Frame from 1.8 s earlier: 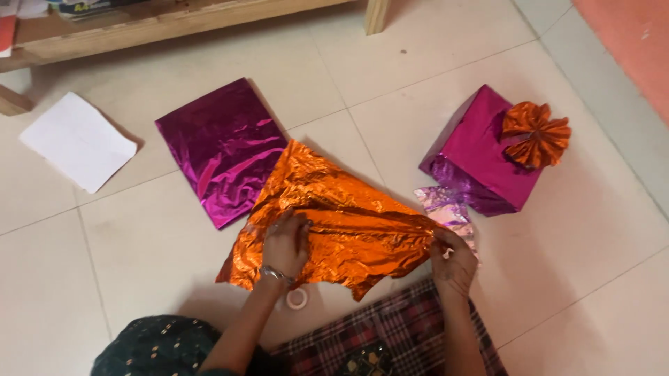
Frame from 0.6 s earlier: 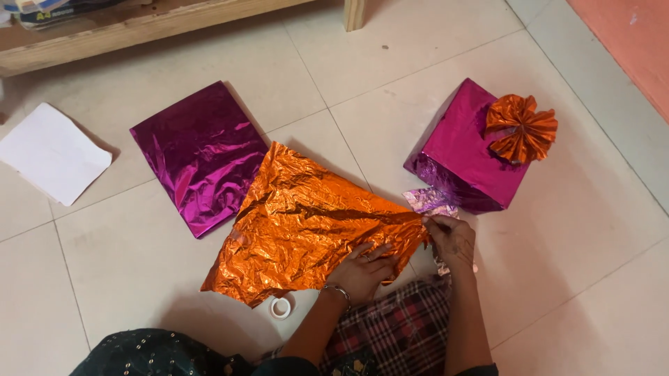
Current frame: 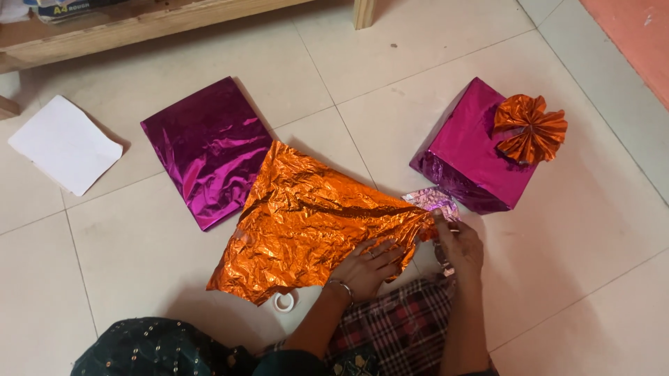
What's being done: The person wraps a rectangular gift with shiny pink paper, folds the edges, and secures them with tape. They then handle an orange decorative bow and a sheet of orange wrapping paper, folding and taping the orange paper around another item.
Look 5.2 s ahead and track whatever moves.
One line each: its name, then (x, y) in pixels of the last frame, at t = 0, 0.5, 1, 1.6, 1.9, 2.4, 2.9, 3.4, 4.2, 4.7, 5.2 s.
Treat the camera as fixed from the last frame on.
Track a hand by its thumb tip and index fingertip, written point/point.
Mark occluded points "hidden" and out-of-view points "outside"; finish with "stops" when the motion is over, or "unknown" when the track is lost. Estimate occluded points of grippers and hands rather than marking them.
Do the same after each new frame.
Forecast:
large orange foil sheet: (308, 228) (300, 231) (294, 234) (294, 235) (295, 233) (294, 232) (293, 235) (300, 236) (301, 227) (306, 223) (304, 222)
small orange foil scrap: hidden hidden hidden (425, 246) (468, 237) (466, 276) stops
left hand: (386, 280)/(394, 271) (389, 238)/(396, 228) (391, 231)/(404, 207) (395, 230)/(405, 203) (395, 229)/(404, 203) (394, 227)/(405, 200) (387, 202)/(393, 195) (344, 231)/(348, 229) (346, 230)/(350, 226) (349, 230)/(352, 227) (348, 217)/(351, 214)
right hand: (437, 213)/(446, 226) (407, 233)/(415, 231) (408, 236)/(424, 235) (428, 249)/(439, 241) (468, 238)/(482, 233) (409, 227)/(414, 204) (403, 224)/(405, 209) (388, 236)/(396, 212) (360, 232)/(378, 206) (364, 231)/(377, 203) (360, 228)/(380, 201)

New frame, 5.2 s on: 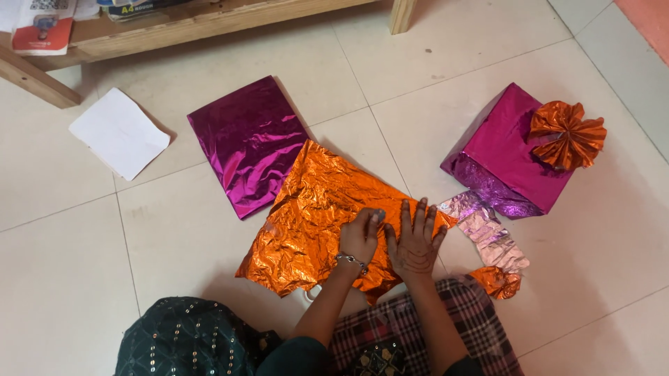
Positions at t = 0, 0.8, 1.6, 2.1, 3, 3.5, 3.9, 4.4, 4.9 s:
left hand: (377, 215)/(379, 212) (368, 203)/(374, 196) (368, 197)/(371, 191) (378, 190)/(381, 186) (392, 189)/(389, 188) (392, 196)/(389, 197) (394, 198)/(389, 197) (391, 195)/(393, 189) (393, 197)/(392, 197)
right hand: (387, 226)/(408, 201) (386, 222)/(412, 198) (379, 226)/(405, 203) (377, 229)/(405, 202) stops

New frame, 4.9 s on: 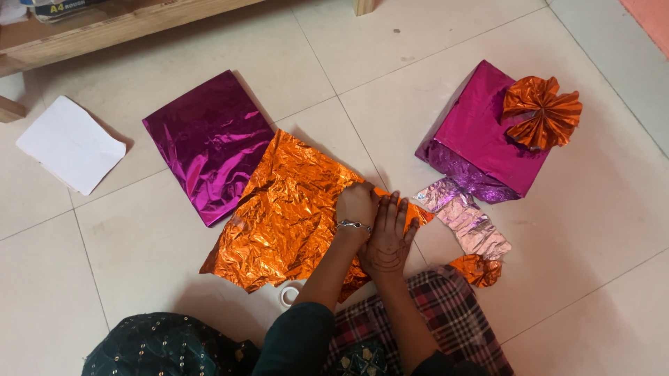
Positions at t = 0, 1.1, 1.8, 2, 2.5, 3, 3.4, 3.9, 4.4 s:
left hand: (374, 191)/(372, 192) (376, 189)/(374, 192) (374, 189)/(372, 189) (374, 190)/(373, 191) (383, 184)/(378, 186) (371, 179)/(367, 179) (370, 187)/(368, 184) (372, 191)/(369, 186) (372, 191)/(369, 191)

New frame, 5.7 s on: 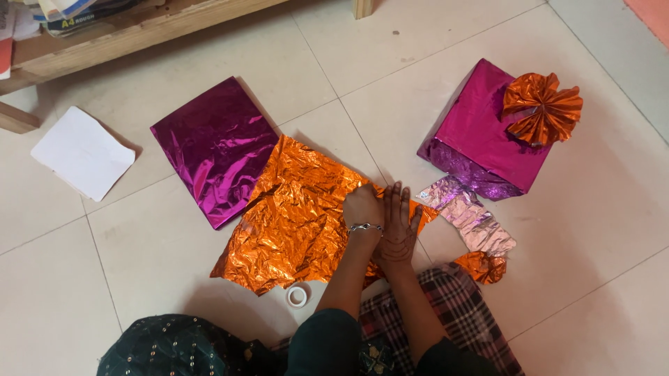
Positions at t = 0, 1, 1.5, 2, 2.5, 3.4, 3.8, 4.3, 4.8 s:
left hand: (377, 191)/(373, 196) (374, 202)/(371, 204) (370, 206)/(369, 208) (372, 209)/(369, 211) (368, 220)/(367, 222) (365, 236)/(365, 236) (364, 246)/(363, 246) (357, 258)/(358, 256) (355, 272)/(355, 270)
right hand: (364, 224)/(392, 187) (364, 238)/(391, 185) (384, 228)/(381, 186) (371, 226)/(375, 188) (368, 229)/(374, 189) (370, 247)/(378, 187) (379, 250)/(379, 188) stops

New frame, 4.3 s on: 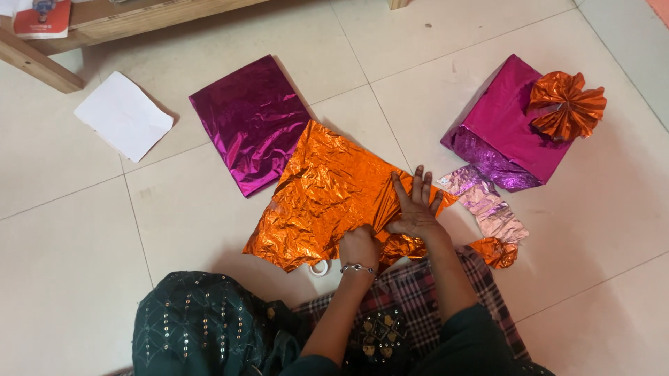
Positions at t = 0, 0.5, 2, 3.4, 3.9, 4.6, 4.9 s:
left hand: (370, 236)/(372, 235) (369, 249)/(368, 247) (366, 205)/(369, 192) (365, 198)/(365, 194) (382, 195)/(380, 192) stops
right hand: (388, 234)/(396, 172) (389, 235)/(397, 173) (397, 205)/(425, 177) (389, 206)/(409, 184) stops

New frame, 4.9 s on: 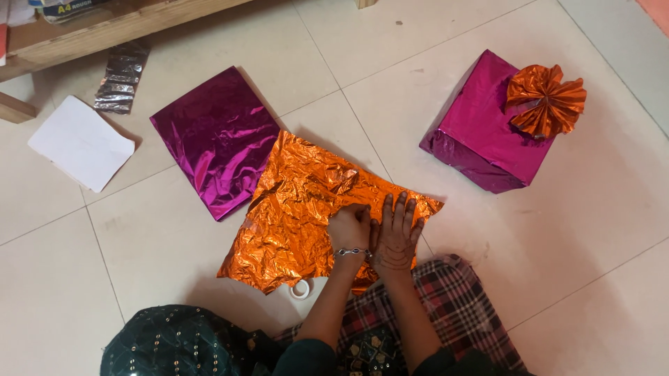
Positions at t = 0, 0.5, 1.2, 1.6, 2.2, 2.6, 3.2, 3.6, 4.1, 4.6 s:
left hand: (366, 208)/(364, 209) (370, 212)/(368, 211) (375, 218)/(370, 219) (368, 227)/(366, 227) (369, 232)/(364, 230) (361, 241)/(360, 239) (358, 260)/(355, 258) (353, 279)/(352, 278) (344, 287)/(339, 287) (355, 217)/(352, 199)
right hand: (373, 223)/(391, 196) (379, 217)/(389, 191) (378, 211)/(371, 186) (383, 210)/(370, 186) (383, 207)/(370, 185) (383, 210)/(370, 186) (383, 209)/(370, 187) (384, 208)/(370, 187) (381, 207)/(371, 187) (378, 220)/(400, 196)

